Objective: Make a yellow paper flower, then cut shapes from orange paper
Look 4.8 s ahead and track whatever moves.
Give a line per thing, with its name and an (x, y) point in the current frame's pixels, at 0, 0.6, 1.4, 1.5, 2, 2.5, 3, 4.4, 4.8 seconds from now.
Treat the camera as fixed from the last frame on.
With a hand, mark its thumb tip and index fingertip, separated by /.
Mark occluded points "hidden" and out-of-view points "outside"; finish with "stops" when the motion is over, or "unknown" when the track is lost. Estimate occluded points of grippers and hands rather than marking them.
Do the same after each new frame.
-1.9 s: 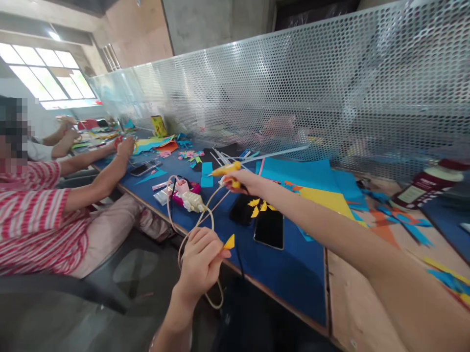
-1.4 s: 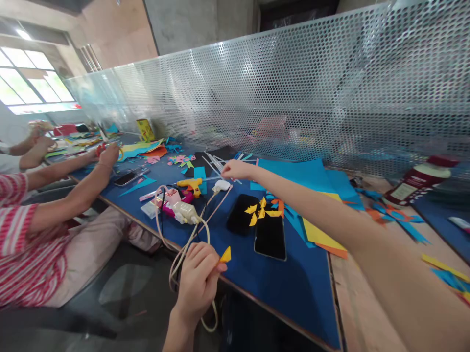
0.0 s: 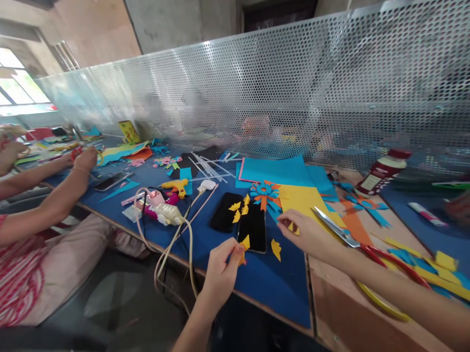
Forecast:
folded yellow paper petal: (245, 244) (251, 247) (270, 273) (271, 276) (273, 278) (279, 283) (292, 301) (296, 298) (291, 272)
folded yellow paper petal: (293, 229) (268, 251) (287, 273) (290, 274) (295, 282) (308, 288) (309, 300) (310, 300) (303, 277)
left hand: (240, 244)/(244, 264) (246, 248)/(248, 266) (266, 281)/(274, 289) (266, 283)/(276, 289) (269, 285)/(276, 291) (276, 293)/(278, 296) (289, 302)/(283, 301) (292, 296)/(285, 305) (287, 276)/(276, 292)
right hand: (280, 224)/(278, 229) (276, 256)/(274, 258) (293, 275)/(278, 263) (294, 277)/(280, 264) (289, 288)/(283, 278) (307, 291)/(302, 297) (322, 297)/(312, 314) (327, 299)/(313, 311) (303, 281)/(298, 276)

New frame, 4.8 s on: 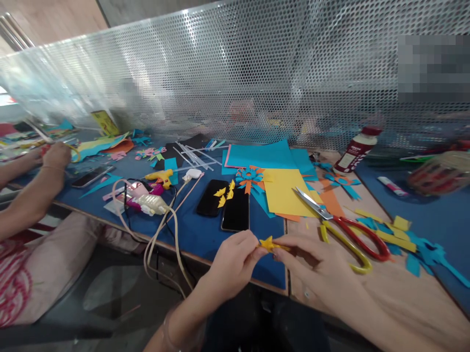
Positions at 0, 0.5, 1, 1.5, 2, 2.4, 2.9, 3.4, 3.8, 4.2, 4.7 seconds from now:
folded yellow paper petal: (265, 243) (265, 240) (266, 240) (266, 239) (270, 246) (272, 245) (270, 246) (271, 245) (272, 244) (271, 249) (281, 264)
folded yellow paper petal: (271, 244) (272, 241) (272, 241) (277, 243) (280, 249) (280, 246) (277, 246) (278, 246) (278, 245) (282, 250) (295, 264)
left hand: (262, 247)/(252, 262) (263, 239)/(252, 259) (264, 239)/(253, 258) (262, 241)/(253, 260) (265, 247)/(256, 266) (269, 246)/(260, 264) (267, 247)/(260, 264) (270, 247)/(263, 263) (272, 248)/(263, 263) (277, 253)/(276, 258) (278, 263)/(285, 265)
right hand: (274, 249)/(271, 246) (275, 245)/(277, 252) (277, 245)/(277, 251) (273, 248)/(274, 243) (272, 251)/(277, 261) (274, 249)/(281, 260) (277, 247)/(275, 248) (282, 248)/(286, 252) (283, 248)/(286, 253) (289, 255)/(290, 258) (289, 270)/(289, 249)

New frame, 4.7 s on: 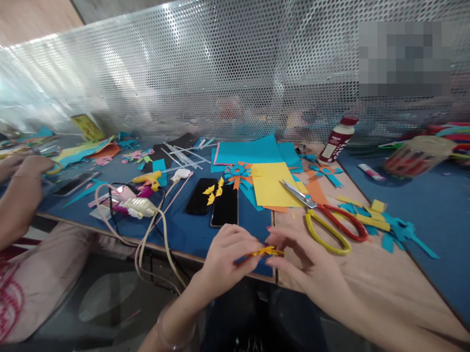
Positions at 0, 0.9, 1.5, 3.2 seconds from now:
yellow hot glue gun: (149, 178) (149, 178) (149, 178) (131, 156)
folded yellow paper petal: (261, 252) (253, 237) (259, 245) (156, 240)
folded yellow paper petal: (273, 251) (266, 235) (268, 243) (164, 237)
left hand: (260, 252)/(266, 253) (256, 242)/(257, 243) (258, 249)/(260, 246) (156, 240)/(154, 239)
right hand: (269, 258)/(268, 238) (268, 238)/(266, 242) (273, 244)/(267, 247) (143, 161)/(140, 166)

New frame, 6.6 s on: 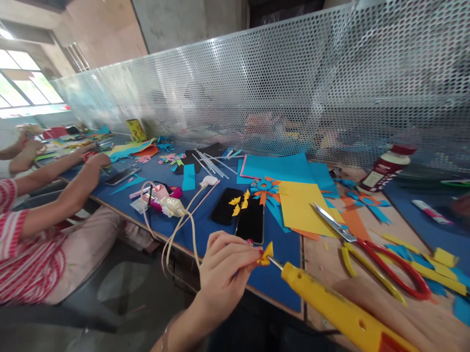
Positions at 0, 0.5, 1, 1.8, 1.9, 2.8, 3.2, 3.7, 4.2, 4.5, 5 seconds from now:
yellow hot glue gun: hidden hidden (238, 185) (186, 172) stops
folded yellow paper petal: (264, 259) (262, 255) (216, 249) (202, 251) (202, 250) (221, 243) (250, 253) (274, 259) (283, 263) stops
folded yellow paper petal: (268, 251) (264, 249) (221, 245) (206, 247) (207, 247) (226, 239) (257, 248) (282, 256) (290, 260) stops
folded yellow paper petal: (235, 200) (235, 200) (235, 200) (235, 200) (235, 200) (233, 206) (273, 241) (301, 255) (296, 261) (297, 262) (296, 265)
left hand: (256, 257)/(264, 260) (250, 253)/(264, 256) (210, 251)/(214, 248) (196, 253)/(200, 250) (197, 250)/(201, 248) (217, 244)/(220, 245) (244, 250)/(251, 251) (269, 257)/(277, 259) (280, 263)/(285, 264) (284, 265)/(284, 268) (287, 267)/(284, 268)

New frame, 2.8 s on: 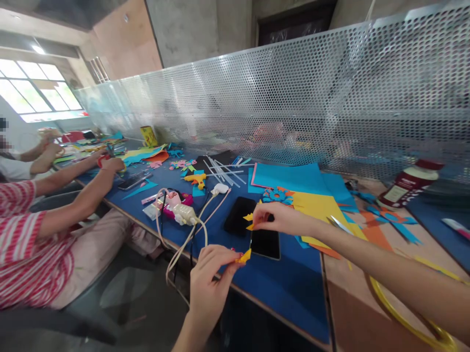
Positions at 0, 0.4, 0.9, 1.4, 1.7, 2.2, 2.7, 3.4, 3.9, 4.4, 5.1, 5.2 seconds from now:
folded yellow paper petal: (242, 259) (277, 272) (305, 282) (317, 288) (317, 287) (317, 287) (316, 288) (316, 289) (316, 289) (315, 289) (313, 283) (312, 283)
folded yellow paper petal: (247, 254) (285, 268) (314, 279) (323, 284) (324, 283) (326, 284) (325, 285) (325, 284) (325, 284) (323, 284) (320, 281) (319, 281)
folded yellow paper petal: (250, 217) (299, 259) (334, 279) (330, 286) (331, 287) (330, 291) (328, 291) (326, 292) (324, 291) (324, 289) stops
left hand: (237, 260)/(241, 261) (269, 269)/(279, 271) (298, 279)/(309, 282) (312, 287)/(319, 289) (316, 290)/(317, 293) (319, 292)/(316, 293) (318, 293)/(315, 293) (319, 295)/(316, 297) (318, 295)/(316, 296) (317, 294)/(315, 295) (316, 289)/(311, 289) (315, 290)/(310, 290)
right hand: (255, 227)/(256, 225) (306, 261)/(312, 266) (344, 280)/(338, 275) (347, 291)/(340, 290) (351, 294)/(346, 297) (350, 297)/(347, 298) (350, 295)/(343, 296) (344, 294)/(343, 300) (344, 299)/(341, 296) (341, 295)/(335, 292) (337, 294)/(333, 294) (335, 293)/(332, 295)

